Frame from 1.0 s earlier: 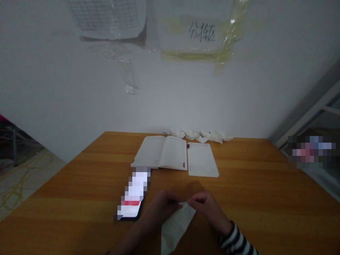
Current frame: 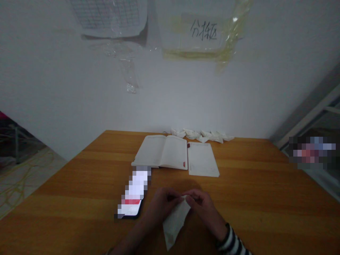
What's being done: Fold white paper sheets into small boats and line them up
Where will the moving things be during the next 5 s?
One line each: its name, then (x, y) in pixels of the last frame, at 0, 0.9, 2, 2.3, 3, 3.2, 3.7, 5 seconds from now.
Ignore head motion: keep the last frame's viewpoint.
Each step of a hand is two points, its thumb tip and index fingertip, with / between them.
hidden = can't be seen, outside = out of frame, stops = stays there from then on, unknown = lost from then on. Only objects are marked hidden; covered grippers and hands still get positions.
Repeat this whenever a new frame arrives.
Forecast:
folded white paper sheet: (175, 220) (179, 220) (186, 193) (173, 224) (183, 188) (185, 180) (184, 183) (183, 183)
left hand: (183, 200)/(183, 204) (185, 195)/(185, 200) (181, 198)/(184, 195) (179, 201)/(181, 204) (181, 198)/(184, 202) (174, 189)/(173, 172) (177, 189)/(176, 175) (174, 184)/(170, 172)
right hand: (187, 196)/(183, 199) (184, 198)/(184, 204) (186, 195)/(184, 199) (184, 197)/(185, 198) (185, 202)/(183, 207) (195, 187)/(194, 198) (193, 190)/(193, 200) (194, 190)/(194, 200)

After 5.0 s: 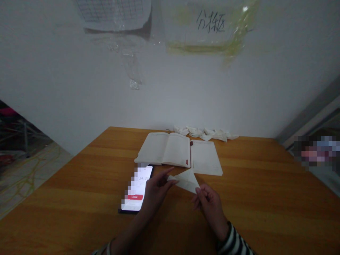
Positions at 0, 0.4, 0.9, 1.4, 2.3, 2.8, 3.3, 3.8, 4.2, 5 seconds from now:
folded white paper sheet: (186, 181) (186, 182) (187, 181) (188, 182) (189, 184) (187, 186) (179, 185) (179, 183) (181, 184) (182, 183)
left hand: (177, 181)/(173, 169) (173, 175)/(169, 171) (176, 180)/(173, 183) (180, 189)/(183, 176) (183, 188)/(186, 180) (178, 190)/(186, 183) (184, 198)/(189, 192) (185, 188)/(188, 186) (185, 188)/(190, 189) (186, 189)/(193, 199)
right hand: (197, 188)/(196, 198) (195, 188)/(195, 198) (198, 186)/(196, 196) (199, 187)/(195, 182) (194, 191)/(195, 185) (193, 193)/(192, 184) (187, 198)/(183, 183) (194, 189)/(195, 180) (189, 197)/(188, 208) (188, 192)/(185, 200)

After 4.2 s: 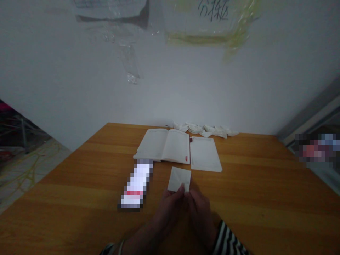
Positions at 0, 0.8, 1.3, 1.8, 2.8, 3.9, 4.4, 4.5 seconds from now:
folded white paper sheet: (180, 180) (181, 179) (186, 178) (179, 185) (181, 203) (180, 180) (184, 175) (184, 176)
left hand: (184, 184)/(189, 185) (185, 185)/(191, 195) (181, 177)/(187, 184) (176, 173)/(173, 186) (184, 184)/(178, 197) (177, 175)/(178, 186) (180, 184)/(182, 177) (180, 186)/(181, 178)
right hand: (188, 193)/(186, 204) (187, 188)/(184, 196) (191, 186)/(193, 198) (187, 189)/(192, 203) (188, 190)/(195, 202) (185, 186)/(187, 200) (189, 184)/(185, 192) (194, 183)/(191, 177)

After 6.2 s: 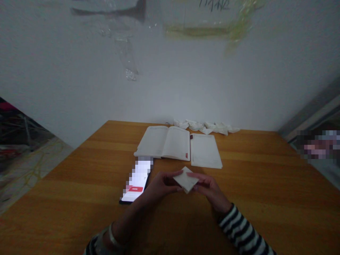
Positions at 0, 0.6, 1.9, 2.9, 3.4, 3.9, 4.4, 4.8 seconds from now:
folded white paper sheet: (186, 180) (185, 182) (184, 179) (189, 184) (189, 186) (190, 185) (190, 187) (185, 179)
left hand: (182, 191)/(184, 172) (183, 185)/(186, 175) (175, 172)/(174, 174) (182, 177)/(181, 177) (183, 178)/(183, 177) (183, 178)/(181, 178) (187, 182)/(187, 182) (179, 175)/(178, 175)
right hand: (193, 187)/(188, 175) (188, 184)/(186, 181) (192, 180)/(198, 190) (192, 177)/(191, 182) (191, 178)/(191, 184) (191, 179)/(193, 185) (190, 179)/(194, 168) (193, 178)/(193, 180)

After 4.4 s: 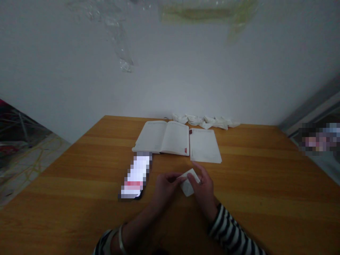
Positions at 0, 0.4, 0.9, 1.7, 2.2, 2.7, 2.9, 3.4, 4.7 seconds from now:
folded white paper sheet: (189, 182) (183, 174) (185, 175) (187, 175) (181, 177) (183, 181) (185, 184) stops
left hand: (185, 177)/(186, 177) (177, 170)/(177, 170) (179, 171)/(179, 173) (181, 172)/(182, 170) (181, 176)/(182, 179) (176, 171)/(178, 170) (180, 176)/(180, 167) (183, 175)/(185, 183) (184, 178)/(183, 176)
right hand: (189, 174)/(193, 163) (192, 173)/(192, 175) (195, 175)/(196, 175) (196, 170)/(197, 172) (187, 177)/(188, 174) (189, 175)/(190, 166) (185, 178)/(183, 173) (186, 176)/(186, 173) (184, 179)/(188, 169)

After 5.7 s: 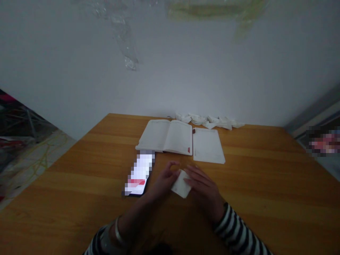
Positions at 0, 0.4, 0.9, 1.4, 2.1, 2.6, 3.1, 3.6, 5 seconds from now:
folded white paper sheet: (182, 184) (184, 184) (189, 175) (188, 175) (189, 172) (190, 173) (189, 170) (189, 171) (194, 186)
left hand: (182, 171)/(179, 166) (184, 173)/(182, 177) (183, 177)/(186, 175) (183, 180)/(185, 179) (189, 178)/(178, 179) (189, 175)/(184, 182) (187, 176)/(181, 181) (188, 174)/(181, 179) (193, 182)/(194, 192)
right hand: (190, 187)/(183, 183) (194, 182)/(189, 179) (198, 179)/(195, 176) (194, 182)/(194, 181) (192, 175)/(198, 182) (190, 176)/(196, 169) (194, 176)/(195, 168) (192, 174)/(199, 182) (193, 172)/(194, 182)

